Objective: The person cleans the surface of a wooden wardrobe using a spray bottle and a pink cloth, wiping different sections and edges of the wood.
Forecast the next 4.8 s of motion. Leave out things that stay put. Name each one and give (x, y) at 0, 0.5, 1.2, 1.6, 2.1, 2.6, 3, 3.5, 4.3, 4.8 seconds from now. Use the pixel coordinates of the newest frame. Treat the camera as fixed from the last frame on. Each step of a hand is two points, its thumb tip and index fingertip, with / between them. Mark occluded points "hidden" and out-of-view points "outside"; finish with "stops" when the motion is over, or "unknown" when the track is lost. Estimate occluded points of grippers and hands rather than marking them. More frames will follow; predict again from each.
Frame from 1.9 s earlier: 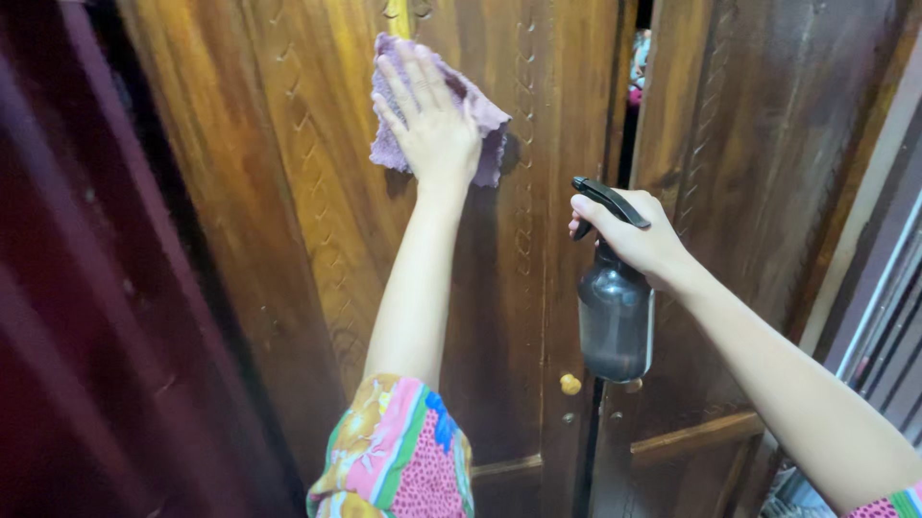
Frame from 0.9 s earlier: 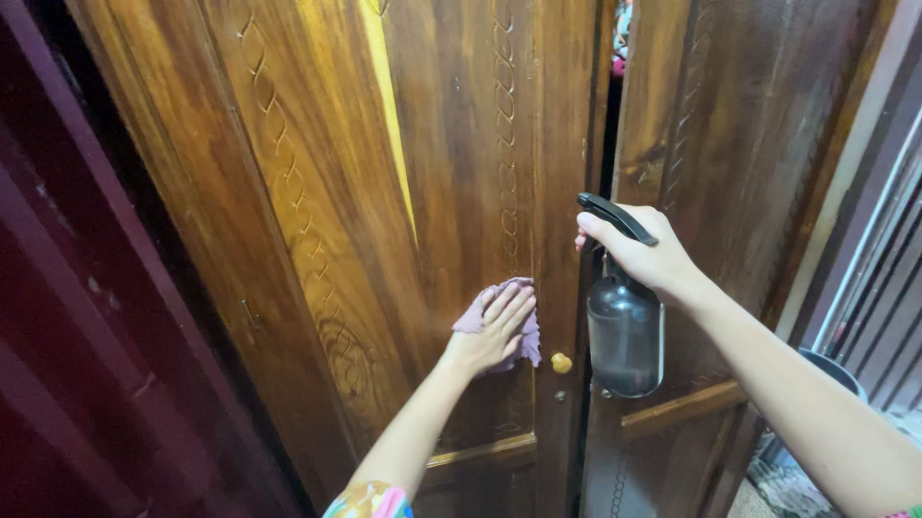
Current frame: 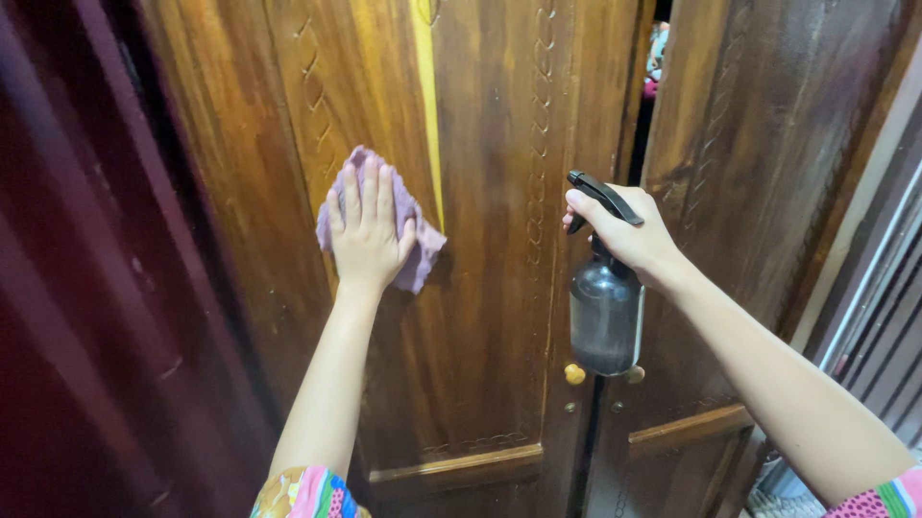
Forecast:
pink cloth: (379, 222) (347, 261) (411, 144) (480, 249) (428, 146) (311, 259) (312, 395) (323, 303) (331, 435) (346, 407)
dark spray bottle: (605, 291) (564, 280) (585, 322) (596, 327) (616, 304) (589, 351) (553, 386) (528, 416) outside outside
left hand: (410, 219)/(382, 168) (378, 259)/(353, 214) (452, 145)/(418, 87) (508, 262)/(510, 208) (465, 145)/(438, 79) (349, 256)/(306, 205) (349, 401)/(325, 359) (365, 292)/(306, 251) (368, 438)/(353, 393) (390, 422)/(375, 364)
right hand: (574, 197)/(568, 214) (545, 186)/(537, 200) (556, 230)/(549, 242) (563, 236)/(561, 255) (586, 204)/(578, 220) (555, 260)/(549, 274) (515, 298)/(512, 310) (496, 323)/(491, 335) (452, 462)/(453, 462) (489, 500)/(494, 495)

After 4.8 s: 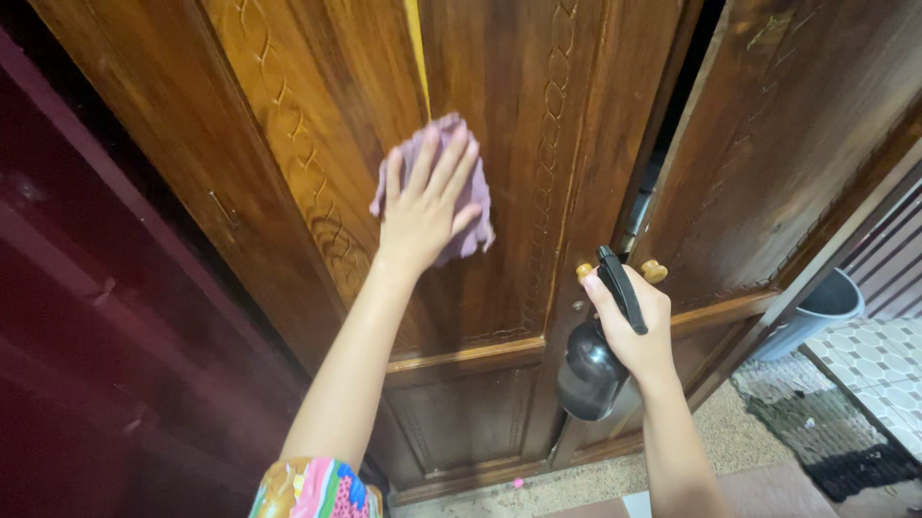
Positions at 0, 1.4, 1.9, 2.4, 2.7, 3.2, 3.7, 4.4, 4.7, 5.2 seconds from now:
pink cloth: (435, 190) (571, 176) (675, 7) (685, 58) outside (665, 109) outside outside outside outside
dark spray bottle: (594, 353) (697, 338) (748, 302) (809, 254) (839, 249) (841, 226) (906, 155) outside outside outside
left hand: (476, 211)/(470, 145) (592, 183)/(624, 146) (705, 53)/outside (703, 63)/(746, 8) outside (682, 122)/(713, 78) outside outside outside (770, 12)/outside
right hand: (590, 280)/(590, 278) (698, 261)/(688, 260) (758, 227)/(746, 227) (821, 173)/(804, 181) (863, 170)/(842, 176) (850, 142)/(834, 150) outside/(898, 70) outside outside outside

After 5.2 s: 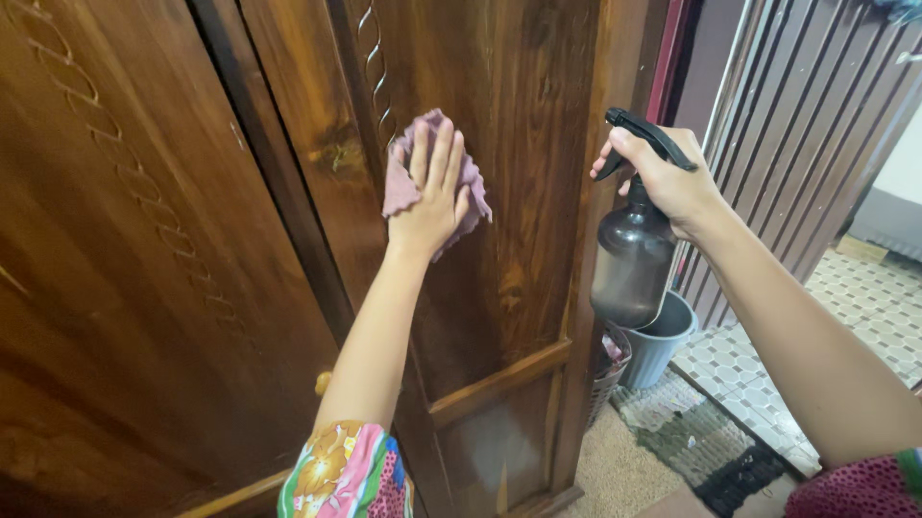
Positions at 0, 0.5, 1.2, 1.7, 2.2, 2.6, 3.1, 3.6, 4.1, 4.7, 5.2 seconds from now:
pink cloth: (435, 183) (456, 279) (464, 125) (513, 205) (446, 98) (492, 212) (454, 82) (503, 172) (418, 57) (452, 109) (480, 71)
dark spray bottle: (632, 239) (635, 298) (640, 254) (658, 247) (657, 223) (658, 230) (655, 231) (671, 212) (683, 187) (666, 138) (693, 246)
left hand: (469, 188)/(456, 134) (478, 291)/(485, 250) (501, 145)/(491, 77) (532, 229)/(554, 173) (489, 104)/(466, 22) (512, 230)/(528, 175) (496, 87)/(475, 4) (521, 198)/(546, 134) (469, 58)/outside (490, 122)/(483, 45) (550, 76)/(526, 21)
right hand: (615, 133)/(603, 153) (600, 212)/(597, 230) (608, 169)/(605, 191) (612, 162)/(603, 181) (622, 133)/(607, 151) (617, 143)/(603, 163) (621, 144)/(607, 163) (633, 122)/(617, 143) (645, 85)/(627, 109) (648, 4)/(627, 42) (652, 150)/(627, 174)

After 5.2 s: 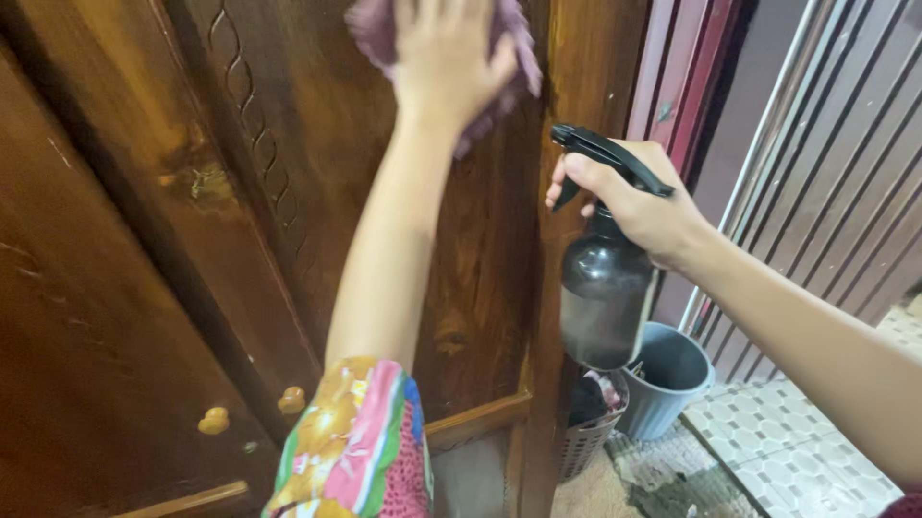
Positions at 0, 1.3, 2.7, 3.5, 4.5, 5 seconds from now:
pink cloth: (449, 50) (481, 417) (467, 491) outside outside outside
dark spray bottle: (605, 272) (602, 517) outside outside outside outside
left hand: (525, 64)/(505, 1) (500, 425)/(515, 386) (450, 472)/(485, 459) outside outside outside
right hand: (572, 160)/(558, 182) (594, 439)/(580, 432) outside outside outside outside

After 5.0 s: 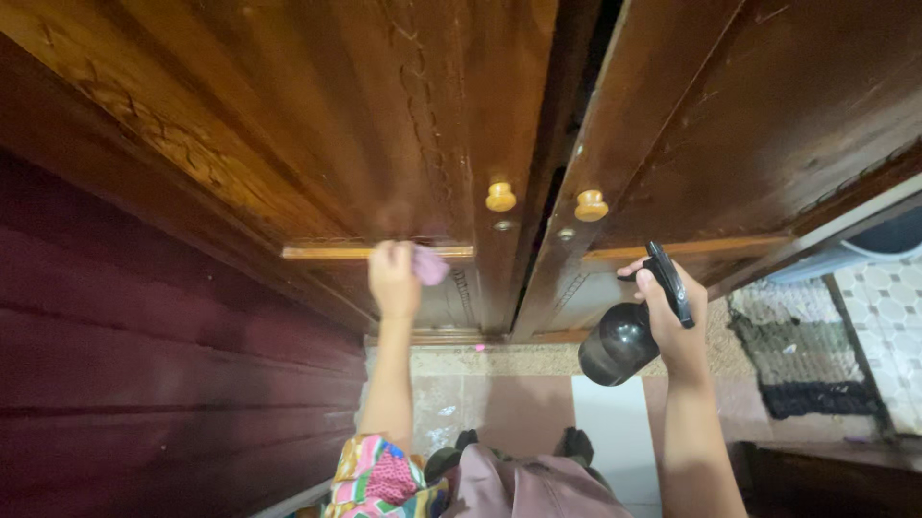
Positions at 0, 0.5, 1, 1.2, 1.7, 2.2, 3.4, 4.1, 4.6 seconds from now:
pink cloth: (422, 263) (413, 272) (260, 270) (284, 267) (331, 254) (419, 228) (337, 202) (303, 196) (297, 145)
dark spray bottle: (624, 331) (526, 356) (451, 354) (421, 350) (445, 349) (475, 343) (491, 310) (492, 292) (454, 254)
left hand: (407, 253)/(407, 241) (414, 273)/(415, 265) (263, 279)/(258, 258) (302, 275)/(290, 254) (330, 272)/(320, 255) (457, 259)/(438, 233) (366, 208)/(337, 191) (333, 191)/(300, 189) (332, 151)/(297, 135)
right hand: (642, 272)/(630, 269) (530, 297)/(527, 292) (447, 296)/(448, 294) (411, 293)/(418, 291) (436, 292)/(439, 291) (472, 284)/(472, 280) (483, 255)/(481, 254) (492, 242)/(491, 239) (450, 207)/(447, 198)

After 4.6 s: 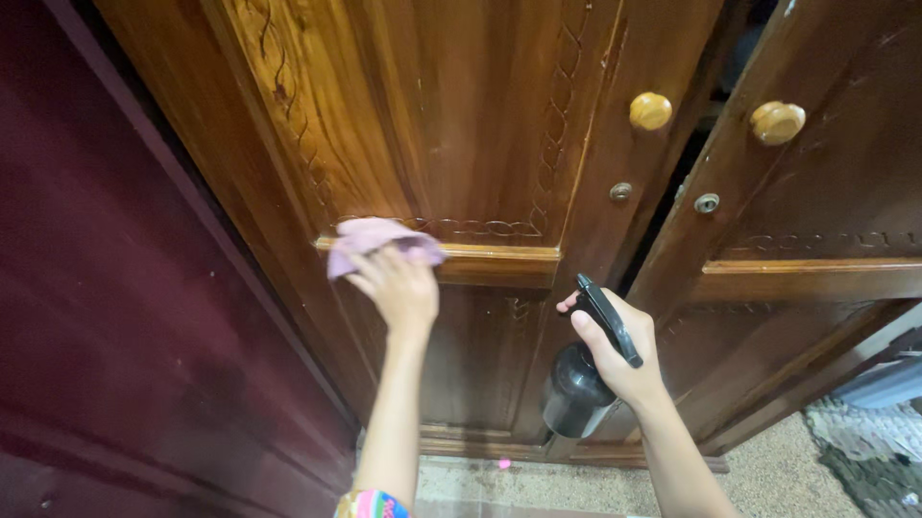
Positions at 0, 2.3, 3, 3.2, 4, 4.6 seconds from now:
pink cloth: (382, 246) outside outside outside outside (367, 44)
dark spray bottle: (583, 374) (762, 192) (783, 182) (786, 189) (758, 200) (708, 233)
left hand: (418, 252)/(382, 235) outside (704, 45)/(715, 1) outside outside (414, 72)/(372, 30)
right hand: (579, 315)/(570, 304) (791, 59)/(762, 85) (814, 49)/(788, 72) (817, 61)/(793, 80) (777, 83)/(752, 103) (715, 131)/(698, 147)

